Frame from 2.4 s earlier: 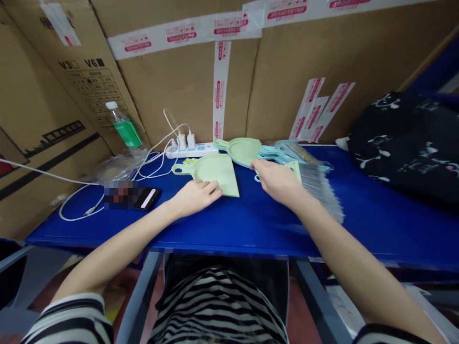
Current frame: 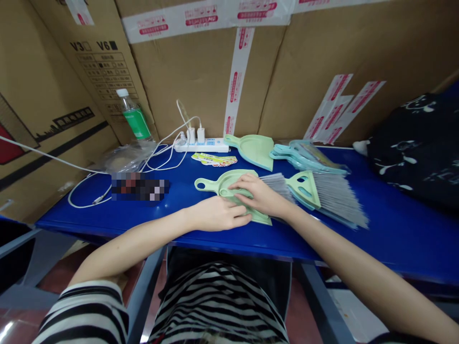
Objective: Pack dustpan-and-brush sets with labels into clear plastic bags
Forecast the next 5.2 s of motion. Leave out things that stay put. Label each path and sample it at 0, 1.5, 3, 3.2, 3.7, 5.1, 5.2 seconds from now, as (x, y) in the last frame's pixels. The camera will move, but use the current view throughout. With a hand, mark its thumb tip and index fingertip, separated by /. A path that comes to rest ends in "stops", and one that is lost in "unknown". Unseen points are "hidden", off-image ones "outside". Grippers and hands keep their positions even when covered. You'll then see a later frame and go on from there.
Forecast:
light green hand brush: (255, 189) (241, 191) stops
left hand: (242, 216)/(246, 217) (242, 216)/(250, 217) (224, 185)/(215, 190) (224, 187)/(218, 190) stops
right hand: (235, 193)/(226, 192) (227, 198)/(215, 182) unknown

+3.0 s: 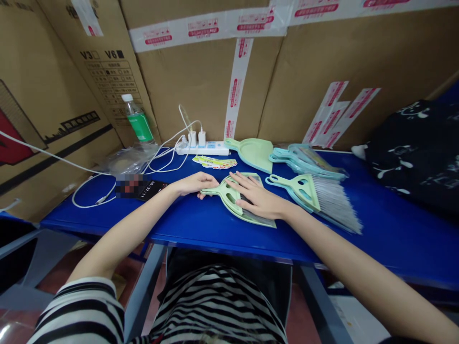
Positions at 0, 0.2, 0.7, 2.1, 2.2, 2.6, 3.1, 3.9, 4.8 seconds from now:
left hand: (224, 187)/(216, 192) (224, 189)/(218, 192) (224, 192)/(218, 192) (224, 191)/(217, 193) (224, 191)/(217, 193) (222, 191)/(216, 193) (223, 192)/(213, 195) (219, 193)/(209, 196) (216, 193)/(206, 196)

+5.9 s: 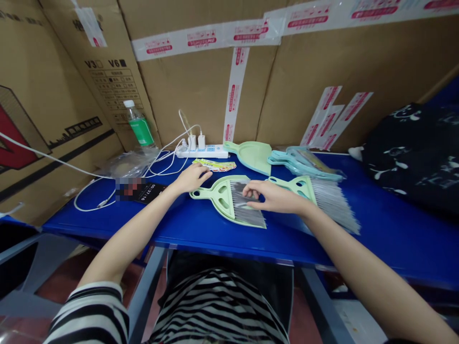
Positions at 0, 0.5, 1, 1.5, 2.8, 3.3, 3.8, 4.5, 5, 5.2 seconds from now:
yellow printed label: hidden hidden (221, 167) (221, 167) (236, 191) (238, 192) (237, 196) stops
left hand: (212, 172)/(208, 178) (212, 174)/(210, 179) (225, 172)/(227, 168) (222, 167)/(225, 171) (225, 205)/(238, 214) (225, 208)/(239, 216) (225, 208)/(240, 216) (206, 176)/(213, 178) unknown
right hand: (246, 204)/(243, 200) (257, 192)/(244, 193) (245, 199)/(241, 199) (253, 195)/(250, 202) (250, 186)/(245, 191) (251, 184)/(245, 188) (240, 198)/(233, 183) stops

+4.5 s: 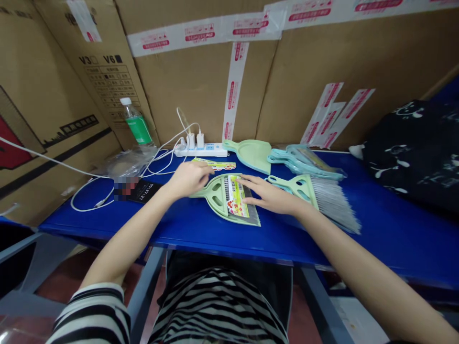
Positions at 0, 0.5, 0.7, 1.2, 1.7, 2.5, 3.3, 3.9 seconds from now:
light green dustpan: (230, 198) (230, 198) (230, 198) (230, 198) (230, 198) (242, 198) (247, 196) (247, 197)
light green hand brush: (225, 196) (225, 196) (225, 196) (225, 196) (225, 196) (237, 196) (242, 194) (242, 194)
yellow printed label: (237, 196) (237, 196) (237, 196) (237, 196) (237, 196) (249, 190) (255, 189) (257, 193)
clear plastic bag: (133, 162) (128, 164) (126, 164) (159, 164) (169, 177) (170, 183) (184, 191) (187, 189)
right hand: (239, 201)/(230, 181) (240, 199)/(230, 181) (240, 199)/(231, 182) (240, 197)/(231, 182) (226, 201)/(219, 184) (213, 198)/(212, 194) (216, 192)/(217, 188) (216, 193)/(215, 189)

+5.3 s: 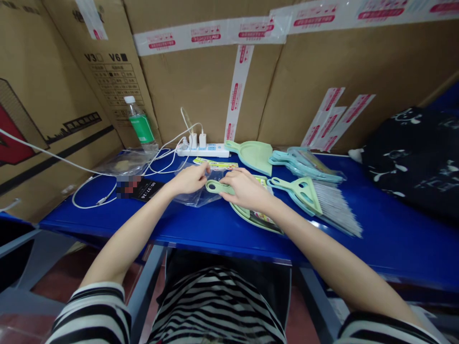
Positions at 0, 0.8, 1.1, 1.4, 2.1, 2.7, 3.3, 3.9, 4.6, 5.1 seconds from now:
light green dustpan: (251, 202) (250, 203) (251, 203) (248, 202) (235, 205) (232, 201) (229, 199) (227, 199) (220, 192) (220, 192)
light green hand brush: (246, 199) (245, 200) (246, 200) (243, 200) (230, 202) (228, 198) (225, 195) (222, 195) (216, 189) (216, 189)
yellow printed label: (260, 203) (258, 204) (259, 203) (257, 201) (244, 206) (240, 202) (236, 199) (233, 200) (227, 193) (227, 193)
clear plastic bag: (196, 189) (201, 194) (201, 194) (201, 195) (202, 192) (202, 192) (201, 192) (204, 194) (209, 192) (210, 192)
left hand: (202, 179)/(209, 176) (206, 180)/(212, 182) (211, 185)/(213, 182) (205, 190)/(214, 181) (201, 181)/(210, 175) (205, 181)/(211, 176) (178, 177)/(182, 175) (192, 179)/(193, 181) (181, 177)/(188, 182) (182, 177)/(189, 181)
right hand: (219, 193)/(219, 190) (241, 173)/(234, 175) (251, 176)/(248, 183) (248, 175)/(246, 183) (239, 177)/(239, 185) (240, 174)/(239, 183) (237, 173)/(237, 182) (237, 173)/(237, 177) (238, 174)/(238, 170) (236, 176)/(234, 171)

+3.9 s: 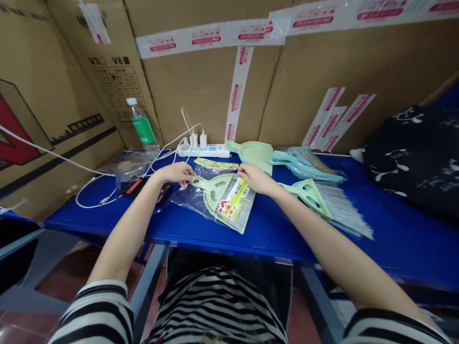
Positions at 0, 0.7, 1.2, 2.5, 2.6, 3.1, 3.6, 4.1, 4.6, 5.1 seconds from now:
light green dustpan: (227, 199) (220, 192) (220, 192) (215, 190) (216, 188) (221, 187) (228, 188) stops
light green hand brush: (223, 195) (216, 189) (217, 189) (213, 186) (215, 184) (221, 182) (227, 183) stops
yellow printed label: (234, 200) (228, 193) (227, 193) (216, 194) (218, 192) (221, 194) (229, 195) stops
clear plastic bag: (204, 194) (210, 192) (211, 192) (218, 197) (219, 196) (220, 195) (227, 197) stops
left hand: (192, 179)/(194, 181) (183, 177)/(189, 182) (183, 177)/(190, 181) (193, 167)/(197, 169) (198, 169)/(205, 170) (212, 177)/(217, 173) (217, 209)/(220, 206) (210, 204)/(212, 207) (205, 227)/(212, 209) (194, 213)/(213, 210)
right hand: (237, 173)/(238, 177) (238, 174)/(238, 170) (236, 177)/(234, 171) (239, 193)/(239, 183) (242, 198)/(242, 183) (237, 196)/(246, 187) (249, 203)/(249, 189) (250, 206)/(251, 198) (252, 207)/(248, 210) (241, 232)/(243, 212)

